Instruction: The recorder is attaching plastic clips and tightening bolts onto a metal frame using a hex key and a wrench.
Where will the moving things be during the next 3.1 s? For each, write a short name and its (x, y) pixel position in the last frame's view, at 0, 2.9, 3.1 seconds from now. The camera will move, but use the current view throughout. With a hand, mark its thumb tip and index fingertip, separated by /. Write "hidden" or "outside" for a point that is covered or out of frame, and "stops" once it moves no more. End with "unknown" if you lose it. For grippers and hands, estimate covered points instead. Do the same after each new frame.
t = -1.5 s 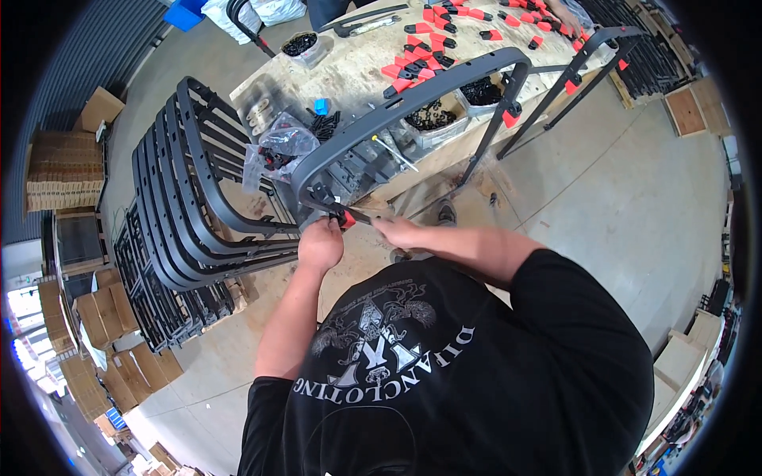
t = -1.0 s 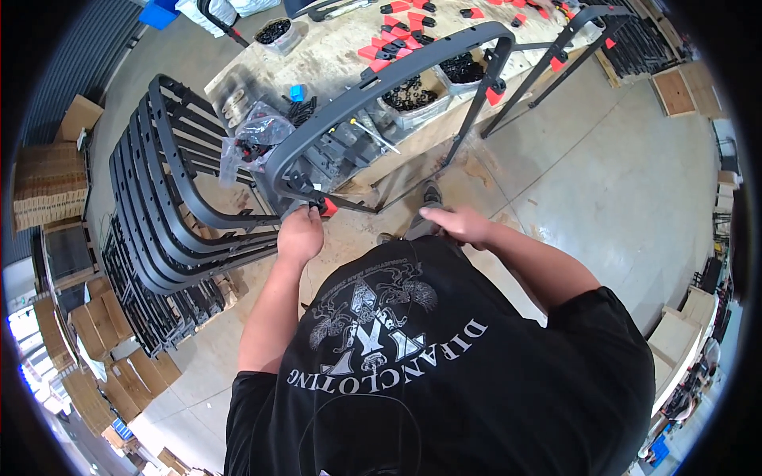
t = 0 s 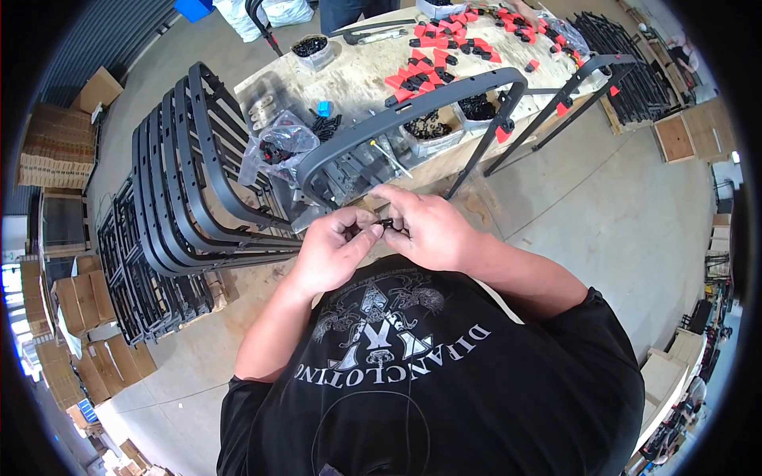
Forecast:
small black bolt: (383, 224) (325, 260) (324, 254)
left hand: (377, 232)/(377, 228) (341, 251)/(338, 250) (348, 246)/(348, 245)

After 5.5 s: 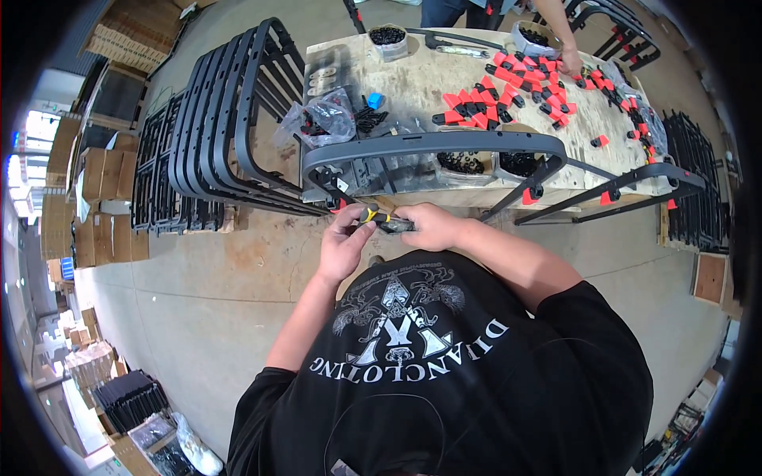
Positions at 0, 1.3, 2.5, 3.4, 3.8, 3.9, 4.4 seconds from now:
yellow and black T-handle hex key: (375, 217) (330, 248) (328, 198) stops
metal wrench with dark handle: (398, 224) (340, 259) (386, 266) (399, 276) (405, 278) (408, 278) (394, 267)
left hand: (372, 225)/(370, 212) (316, 242)/(320, 239) (324, 198)/(319, 194) (323, 201)/(318, 198) (321, 202)/(316, 197) (321, 204)/(316, 197) (323, 200)/(322, 195)
right hand: (403, 240)/(395, 223) (342, 272)/(349, 253) (384, 281)/(393, 269) (395, 291)/(405, 279) (401, 295)/(410, 282) (403, 296)/(412, 283) (389, 284)/(401, 278)

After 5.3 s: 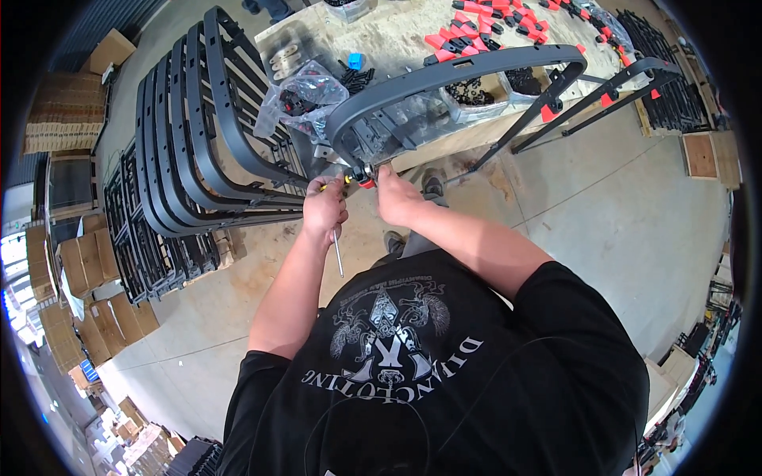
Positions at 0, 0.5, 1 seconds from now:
metal wrench with dark handle: (374, 176) (377, 213) (368, 177)
right hand: (380, 195)/(385, 184) (363, 194)/(365, 199) (372, 190)/(380, 187)

